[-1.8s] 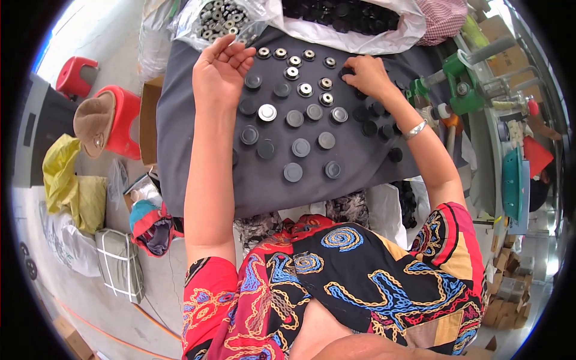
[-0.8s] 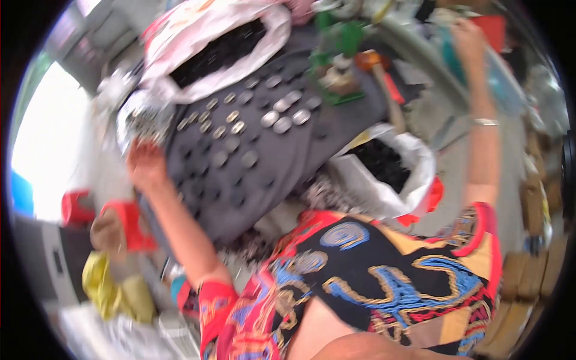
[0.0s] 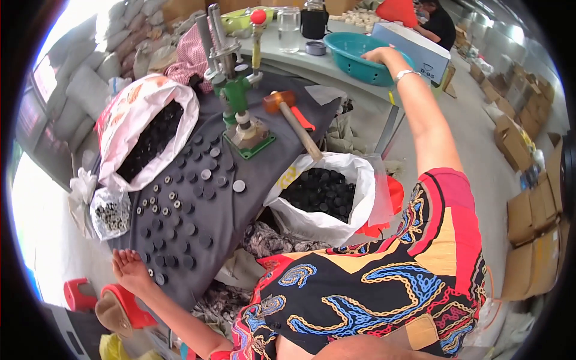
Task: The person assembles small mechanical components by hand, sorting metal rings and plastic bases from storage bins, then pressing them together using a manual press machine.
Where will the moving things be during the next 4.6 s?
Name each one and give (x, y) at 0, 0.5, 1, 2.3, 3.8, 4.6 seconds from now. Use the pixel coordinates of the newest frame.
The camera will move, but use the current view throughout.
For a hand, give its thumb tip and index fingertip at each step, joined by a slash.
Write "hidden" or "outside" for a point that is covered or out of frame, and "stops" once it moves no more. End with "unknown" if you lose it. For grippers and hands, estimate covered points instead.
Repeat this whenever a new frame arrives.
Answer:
left hand: (113, 260)/(115, 248) (121, 251)/(124, 240) (126, 246)/(129, 236) (141, 233)/(145, 222) (206, 227)/(212, 217) (202, 239)/(207, 230)
right hand: (363, 68)/(359, 61) (371, 64)/(369, 59) (374, 70)/(371, 65) (374, 69)/(369, 63) (216, 248)/(194, 232) (208, 259)/(190, 235)

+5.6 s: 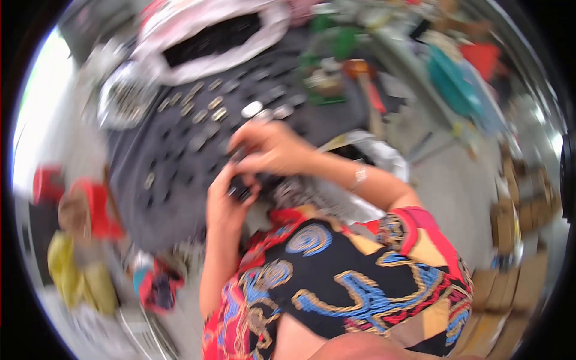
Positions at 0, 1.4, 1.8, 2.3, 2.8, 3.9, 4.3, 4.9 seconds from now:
first handful of black plastic caps: (239, 188) (230, 211) (218, 200) (226, 199) (226, 200) (215, 201) (212, 202) hidden
round black plastic cap: hidden (218, 101) (225, 119) (240, 154) (272, 143) (241, 120) (241, 120) hidden
left hand: (225, 163)/(241, 166) (210, 184)/(227, 198) (192, 179)/(211, 189) (206, 179)/(221, 181) (210, 182)/(221, 185) unknown
right hand: (244, 168)/(235, 153) (222, 103)/(215, 94) (211, 128)/(203, 114) (243, 160)/(238, 153) (272, 148)/(267, 135) (230, 117)/(227, 100) (232, 104)/(235, 89) (227, 196)/(220, 190)

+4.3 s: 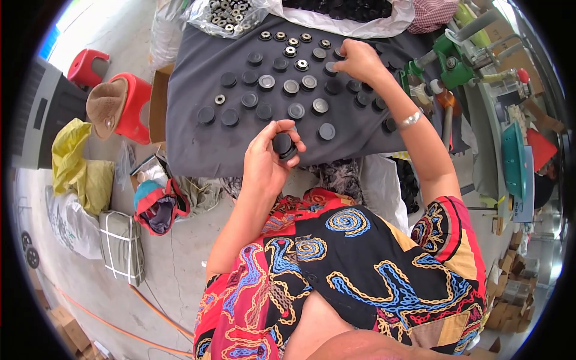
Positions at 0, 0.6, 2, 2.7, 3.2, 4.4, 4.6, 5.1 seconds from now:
first handful of black plastic caps: (284, 145) hidden (281, 152) (283, 129) (283, 120) hidden hidden hidden
left hand: (273, 123)/(290, 126) (278, 115)/(295, 116) (276, 123)/(288, 125) (259, 108)/(277, 105) (274, 112)/(287, 117) (210, 106)/(206, 97) (198, 114)/(193, 105) (189, 102)/(184, 96)
right hand: (334, 68)/(342, 57) (299, 148)/(294, 138) (308, 66)/(300, 56) (294, 111)/(283, 96) (291, 124)/(284, 106) (348, 43)/(347, 31) (380, 41)/(382, 31) (506, 151)/(509, 151)

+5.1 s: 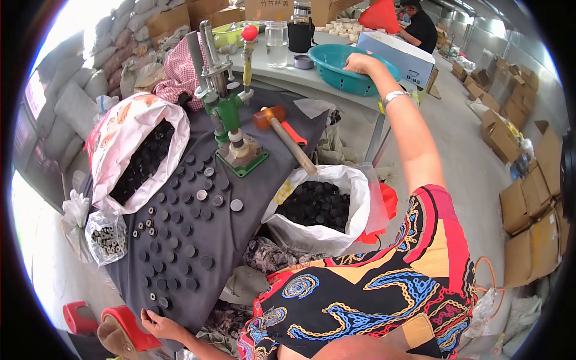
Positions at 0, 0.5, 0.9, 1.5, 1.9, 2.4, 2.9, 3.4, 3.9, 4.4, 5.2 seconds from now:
second handful of black plastic caps: hidden hidden hidden hidden hidden (338, 66) hidden hidden hidden (237, 145) (208, 283)
left hand: (147, 311)/(141, 310) (147, 317)/(142, 315) (148, 316)/(142, 314) (149, 318)/(144, 316) (149, 316)/(144, 314) (151, 316)/(146, 314) (151, 315)/(146, 312) (150, 315)/(146, 312) (149, 318)/(143, 316) (192, 233)/(208, 215) (188, 272)/(197, 267)
right hand: (345, 70)/(349, 64) (345, 79)/(348, 75) (343, 80)/(338, 73) (345, 77)/(344, 72) (340, 73)/(336, 66) (341, 82)/(334, 74) (330, 74)/(326, 65) (335, 81)/(330, 75) (348, 70)/(345, 67) (249, 149)/(240, 148) (208, 273)/(168, 268)

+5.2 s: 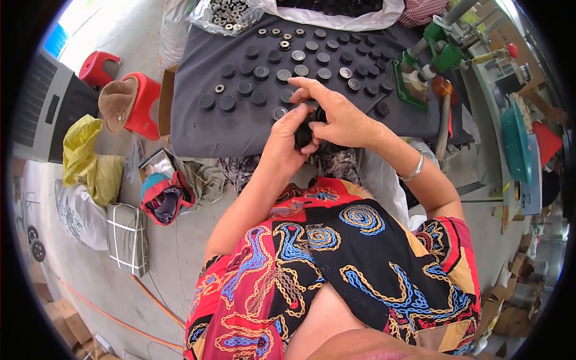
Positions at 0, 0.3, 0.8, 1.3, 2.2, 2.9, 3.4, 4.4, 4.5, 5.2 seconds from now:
second handful of black plastic caps: (306, 131) (303, 129) (288, 135) (214, 39) (231, 49) (232, 50) (232, 51) (242, 54) (246, 51) (247, 60)
round black plastic cap: hidden hidden (292, 109) (312, 21) (306, 31) hidden hidden hidden hidden hidden
round black plastic cap: hidden hidden hidden hidden (235, 31) (274, 36) (294, 40) hidden hidden hidden
left hand: (300, 104)/(310, 110) (304, 114)/(306, 116) (279, 106)/(292, 106) (210, 24)/(221, 19) (227, 31)/(232, 25) (236, 27)/(236, 25) (233, 32)/(235, 28) (224, 21)/(247, 30) (230, 20)/(250, 30) (241, 29)/(256, 30)
right hand: (319, 124)/(292, 81) (307, 131)/(279, 88) (299, 121)/(283, 94) (313, 32)/(308, 17) (308, 36)/(303, 26) (283, 29)/(275, 17) (299, 46)/(292, 36) (238, 42)/(237, 38) (241, 34)/(242, 29) (261, 41)/(249, 35)

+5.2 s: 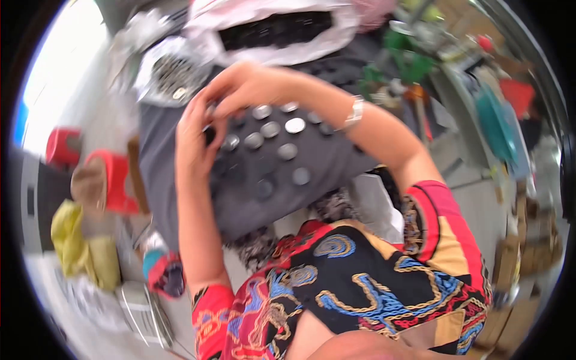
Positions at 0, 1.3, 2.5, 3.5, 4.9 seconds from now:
left hand: (192, 102)/(207, 95) (167, 114)/(187, 102) (180, 113)/(186, 106) (165, 110)/(172, 102) (164, 107)/(170, 101)
right hand: (218, 114)/(203, 108) (193, 144)/(189, 135) (237, 90)/(229, 79) (434, 48)/(436, 51) (484, 126)/(485, 121)

